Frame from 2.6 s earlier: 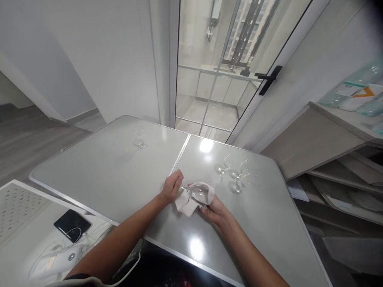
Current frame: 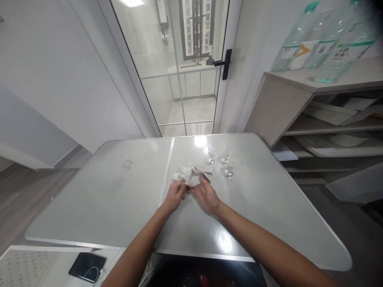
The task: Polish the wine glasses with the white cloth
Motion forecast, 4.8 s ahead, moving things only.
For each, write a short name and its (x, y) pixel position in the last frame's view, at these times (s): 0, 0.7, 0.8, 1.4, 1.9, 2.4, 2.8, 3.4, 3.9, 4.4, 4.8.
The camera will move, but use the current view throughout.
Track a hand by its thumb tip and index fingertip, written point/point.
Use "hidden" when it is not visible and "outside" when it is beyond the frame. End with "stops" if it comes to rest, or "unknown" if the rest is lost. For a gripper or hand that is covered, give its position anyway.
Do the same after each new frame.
white cloth: (196, 177) (196, 182) (192, 190) (198, 176) (199, 186) (187, 201) (193, 196) (202, 187) (193, 185) (186, 186) (187, 187)
clear wine glass: (186, 174) (196, 169) (184, 175) (174, 176) (179, 181) (182, 181) (195, 177) (213, 166) stops
left hand: (187, 183)/(188, 192) (183, 182)/(186, 182) (177, 181)/(181, 172) (177, 182)/(169, 169) (184, 190)/(175, 174) (186, 183)/(175, 169) (185, 180)/(177, 167) (181, 177)/(182, 175) (186, 184)/(191, 182) (178, 177)/(179, 180) (180, 181)/(182, 182)
right hand: (202, 173)/(189, 180) (193, 182)/(195, 179) (190, 186)/(191, 188) (198, 178)/(196, 176) (199, 183)/(201, 185) (192, 205)/(187, 191) (201, 200)/(197, 182) (210, 193)/(213, 176) (197, 180)/(193, 181) (203, 175)/(191, 175) (198, 178)/(195, 175)

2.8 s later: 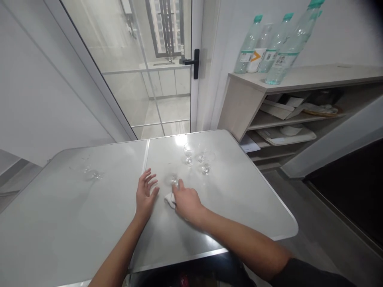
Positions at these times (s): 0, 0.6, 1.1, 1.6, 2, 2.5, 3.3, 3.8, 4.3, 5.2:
white cloth: (171, 200) (180, 189) (168, 190) (161, 191) (162, 193) (162, 195) (168, 184) (173, 204) (173, 208) (172, 218)
clear wine glass: (172, 180) (189, 166) (190, 170) stops
clear wine glass: (90, 171) (90, 171) (90, 171) (90, 171) (90, 171) (90, 171) (141, 184) (163, 206) (167, 208) (165, 219)
left hand: (159, 186)/(150, 172) (155, 183)/(156, 181) (160, 190)/(167, 187) (151, 184)/(153, 186) (153, 188)/(156, 188) (131, 184)/(136, 183) (143, 192)/(135, 178) (164, 217)/(161, 196) (165, 218)/(155, 207) (164, 222)/(142, 230)
right hand: (179, 203)/(174, 185) (188, 194)/(190, 176) (171, 184)/(168, 185) (177, 178)/(166, 179) (173, 181)/(170, 178) (172, 183)/(166, 182) (172, 187)/(168, 177) (164, 209)/(162, 194) (162, 211)/(160, 208) (165, 219)/(159, 217)

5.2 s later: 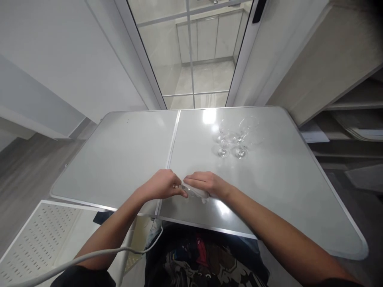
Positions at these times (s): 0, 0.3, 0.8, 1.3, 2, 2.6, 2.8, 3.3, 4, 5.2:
white cloth: (198, 191) (204, 181) (196, 186) (197, 175) (200, 174) (200, 176) (196, 181) (200, 173) stops
clear wine glass: (189, 189) (194, 180) (188, 183) (190, 169) (192, 168) (192, 169) (190, 171) (193, 169) stops
left hand: (189, 192)/(169, 192) (187, 185)/(172, 186) (182, 184)/(174, 187) (179, 164)/(181, 161) (177, 164)/(182, 160) (183, 169)/(186, 166) (187, 172)/(186, 170) (182, 168)/(182, 166) (183, 167)/(186, 165) (177, 164)/(181, 163)
right hand: (191, 191)/(185, 187) (190, 183)/(192, 188) (191, 183)/(187, 180) (191, 175)/(191, 171) (191, 174)/(193, 165) (189, 173)/(188, 174) (191, 176)/(183, 174) (189, 167)/(191, 175) (196, 171)/(193, 171) (188, 170)/(189, 176)

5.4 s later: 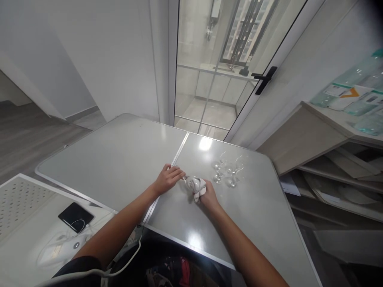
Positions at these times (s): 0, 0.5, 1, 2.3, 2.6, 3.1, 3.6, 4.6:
white cloth: (199, 188) (206, 182) (205, 181) (199, 191) (198, 192) (199, 190) (198, 191) (201, 183)
clear wine glass: (191, 183) (190, 173) (192, 173) (193, 187) (193, 187) (194, 186) (193, 187) (192, 173)
left hand: (181, 175)/(184, 176) (178, 169)/(180, 171) (182, 174)/(182, 176) (185, 182)/(189, 181) (185, 181)/(188, 181) (185, 181)/(188, 180) (185, 182)/(189, 182) (180, 171)/(181, 171)
right hand: (192, 190)/(194, 189) (203, 179)/(207, 171) (205, 174)/(203, 173) (192, 187)/(193, 188) (194, 190)/(194, 191) (194, 188)/(195, 191) (195, 189)/(197, 192) (207, 172)/(200, 173)

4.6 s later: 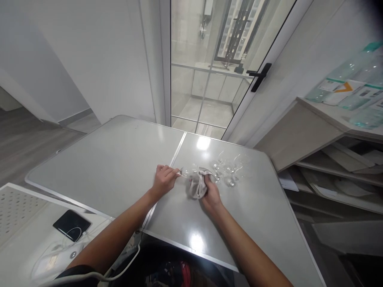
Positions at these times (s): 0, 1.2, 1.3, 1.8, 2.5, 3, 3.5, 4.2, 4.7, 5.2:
white cloth: (199, 184) (198, 189) (196, 187) (195, 186) (187, 187) (183, 194) (180, 201) (198, 174) (190, 180) (189, 180)
clear wine glass: (190, 175) (185, 182) (190, 190) (184, 169) (191, 180) (184, 185) (178, 185) (175, 176) (175, 181) (174, 178)
left hand: (178, 173)/(179, 173) (183, 189)/(185, 191) (184, 197)/(187, 197) (181, 173)/(180, 180) (189, 192)/(187, 193) (185, 188)/(192, 178) (184, 187)/(182, 181) (175, 172)/(171, 169) (180, 186)/(175, 175) (179, 181)/(173, 171)
right hand: (205, 173)/(198, 174) (197, 184)/(196, 185) (196, 183)/(193, 183) (200, 177)/(196, 177) (191, 190)/(191, 176) (187, 187)/(183, 189) (181, 197)/(180, 195) (200, 179)/(198, 176) (192, 182)/(191, 181) (196, 176)/(189, 175)

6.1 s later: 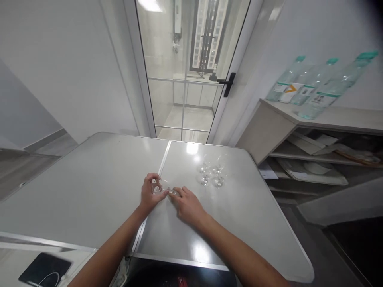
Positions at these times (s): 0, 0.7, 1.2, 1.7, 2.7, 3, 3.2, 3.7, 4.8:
clear wine glass: (162, 187) (191, 175) (194, 167) (195, 164) stops
left hand: (168, 189)/(159, 177) (166, 182)/(164, 179) (167, 180)/(166, 179) (167, 180)/(167, 179) (169, 180)/(168, 180) (170, 181)/(168, 186) (176, 190)/(173, 194) (175, 191)/(174, 195) (172, 182)/(172, 183)
right hand: (181, 206)/(169, 194) (191, 197)/(185, 181) (194, 192)/(191, 176) (194, 190)/(191, 174) (194, 187)/(191, 178) (182, 202)/(176, 202) (182, 201)/(177, 204) (182, 201)/(178, 204) (185, 204)/(183, 208)

